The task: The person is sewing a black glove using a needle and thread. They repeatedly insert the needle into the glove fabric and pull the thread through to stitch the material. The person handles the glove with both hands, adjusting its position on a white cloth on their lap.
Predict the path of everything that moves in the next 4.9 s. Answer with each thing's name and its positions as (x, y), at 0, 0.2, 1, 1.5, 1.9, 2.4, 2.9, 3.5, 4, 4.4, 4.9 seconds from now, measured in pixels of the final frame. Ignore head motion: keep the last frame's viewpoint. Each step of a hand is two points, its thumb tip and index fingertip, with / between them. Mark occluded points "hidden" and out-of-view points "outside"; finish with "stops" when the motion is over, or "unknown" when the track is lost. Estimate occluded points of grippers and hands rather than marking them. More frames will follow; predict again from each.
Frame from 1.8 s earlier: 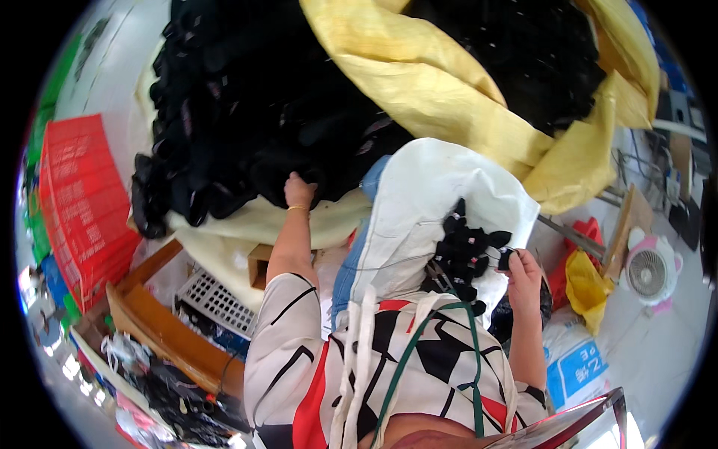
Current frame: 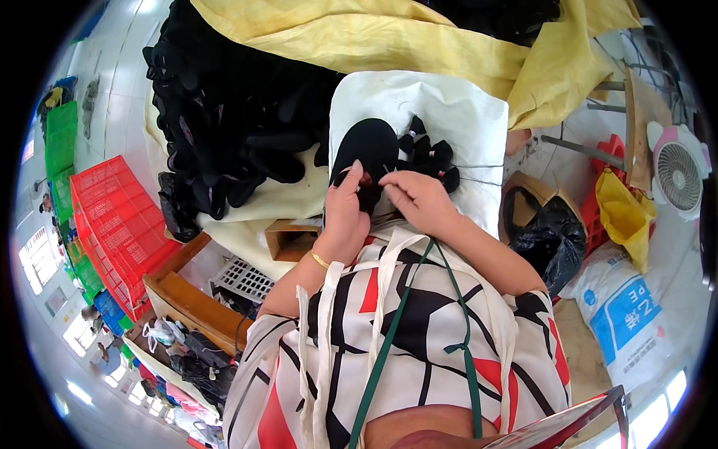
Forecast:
sewing needle with black thread: (386, 169) (382, 163) (379, 165) (377, 166) (369, 158) stops
right hand: (389, 191)/(387, 182) (393, 171)/(391, 167) (389, 169)/(389, 168) (387, 172)/(386, 168) (386, 163)/(386, 156) (595, 427)/(583, 407) unknown

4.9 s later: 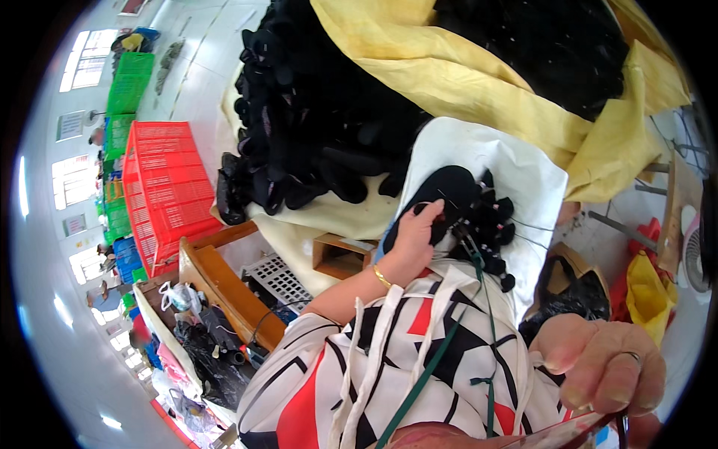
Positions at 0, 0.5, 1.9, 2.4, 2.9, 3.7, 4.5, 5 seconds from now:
black cloth shoe: (435, 200) (421, 204) (442, 202) (482, 235) (476, 220) stops
sewing needle with black thread: (442, 193) (452, 203) hidden hidden hidden (478, 243) (471, 244) (471, 244)
left hand: (440, 201)/(440, 208) (445, 212)/(443, 212) (459, 199)/(454, 200) (483, 262)/(486, 239) (459, 244)/(462, 234) (453, 230)/(459, 236) stops
right hand: (620, 440)/(626, 398) (461, 205)/(462, 197) unknown

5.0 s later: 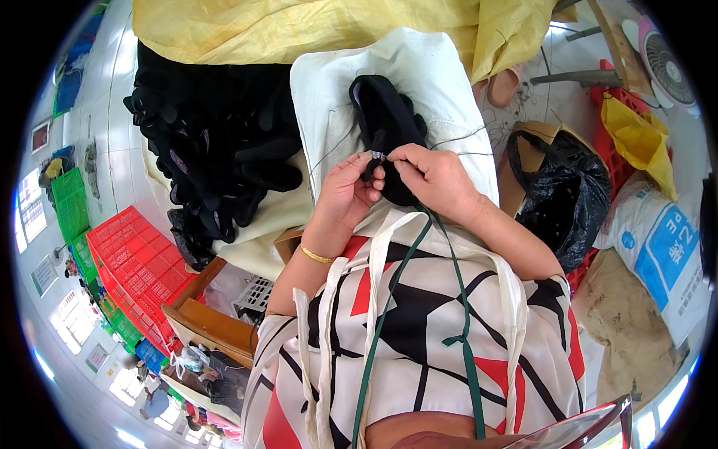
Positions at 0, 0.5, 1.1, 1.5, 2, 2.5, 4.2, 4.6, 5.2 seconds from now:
black cloth shoe: (388, 132) (388, 132) (388, 132) (388, 132) (388, 132) (388, 132) (369, 140) (364, 139) (369, 143)
black bow with silver center: (376, 161) (386, 157) (395, 158) (396, 158) (394, 162) (385, 164) (372, 182) (379, 189) (380, 189)
sewing needle with black thread: (385, 156) hidden hidden hidden hidden hidden hidden (361, 155) (383, 182)
left hand: (364, 155)/(374, 158) (376, 158)/(378, 152) (392, 166)/(392, 161) (391, 165)/(391, 160) (396, 171)/(396, 165) (384, 168)/(383, 165) (367, 190)/(365, 179) (372, 194)/(375, 186) (370, 210)/(375, 194)
right hand: (401, 164)/(396, 159) (403, 167)/(397, 168) (407, 164)/(404, 167) (411, 170)/(404, 167) (396, 160)/(394, 147) (391, 138)/(400, 150) unknown

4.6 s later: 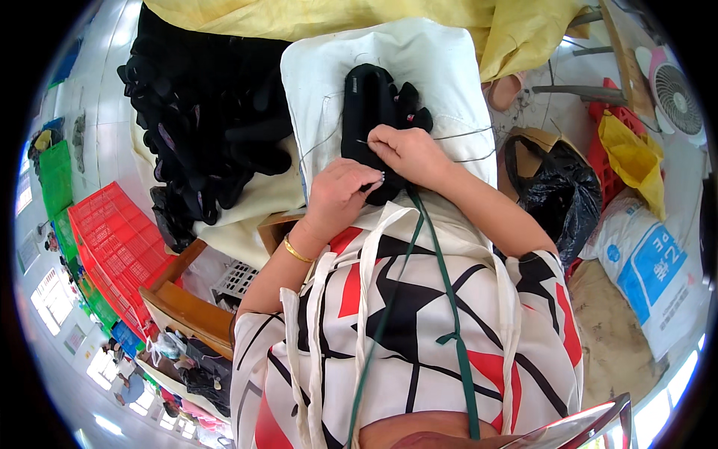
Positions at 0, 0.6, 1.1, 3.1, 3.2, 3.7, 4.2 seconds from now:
sewing needle with black thread: (363, 141) (385, 171) (385, 171) hidden hidden (379, 175) (381, 176)
left hand: (372, 184)/(377, 175) (368, 200)/(377, 183) (371, 200)/(377, 182) (372, 182)/(372, 174) (371, 181)/(372, 172) (367, 186)/(363, 175) (366, 189)/(364, 177)
right hand: (376, 148)/(377, 142) (403, 176)/(395, 171) (403, 175)/(394, 171) unknown

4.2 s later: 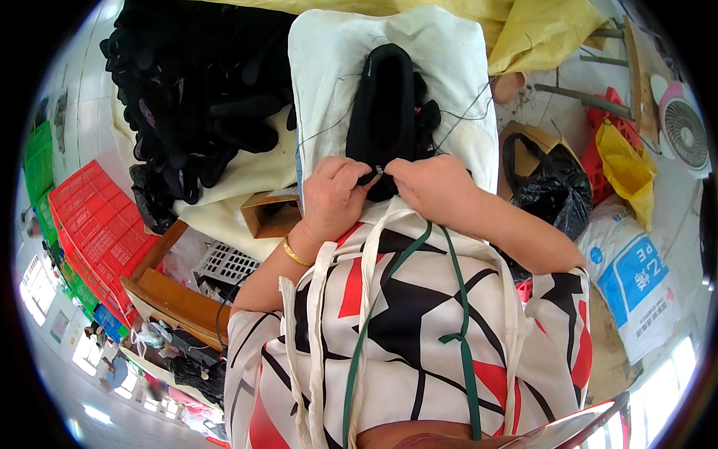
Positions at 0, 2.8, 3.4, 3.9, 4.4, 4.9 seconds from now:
black cloth shoe: (381, 121) (385, 117) (384, 118) (353, 81) (369, 119) (361, 121)
black bow with silver center: (378, 171) (381, 172) (377, 159) (326, 111) (363, 74) (345, 95)
sewing needle with black thread: (384, 169) (371, 135) (389, 101) (541, 102) (451, 76) (359, 67)
left hand: (366, 182)/(367, 170) (375, 178)/(372, 167) (372, 180)/(347, 166) (287, 85)/(281, 70) (333, 43)/(317, 51) (341, 105)/(333, 92)
right hand: (402, 183)/(400, 175) (396, 160)/(402, 154) (394, 129)/(406, 125) (558, 112)/(565, 119) (504, 116)/(509, 107) (365, 103)/(358, 83)

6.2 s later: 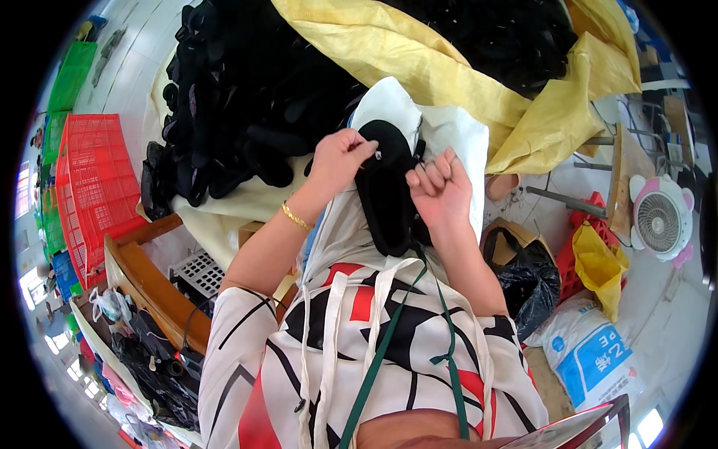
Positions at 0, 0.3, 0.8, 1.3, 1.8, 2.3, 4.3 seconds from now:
sewing needle with black thread: (421, 163) (422, 175) (406, 168) (392, 162) (388, 166) (386, 160) hidden
left hand: (375, 144)/(368, 154) (373, 146)/(366, 151) (400, 163)/(375, 151) (380, 150)/(367, 153) (378, 149)/(363, 157) (380, 150)/(371, 156) (391, 150)/(378, 157)
right hand: (453, 149)/(449, 177) (465, 163)/(455, 188) (504, 252)/(505, 250) (398, 175)/(398, 174) (396, 174)/(395, 172) (391, 174)/(397, 171) (658, 258)/(659, 254)

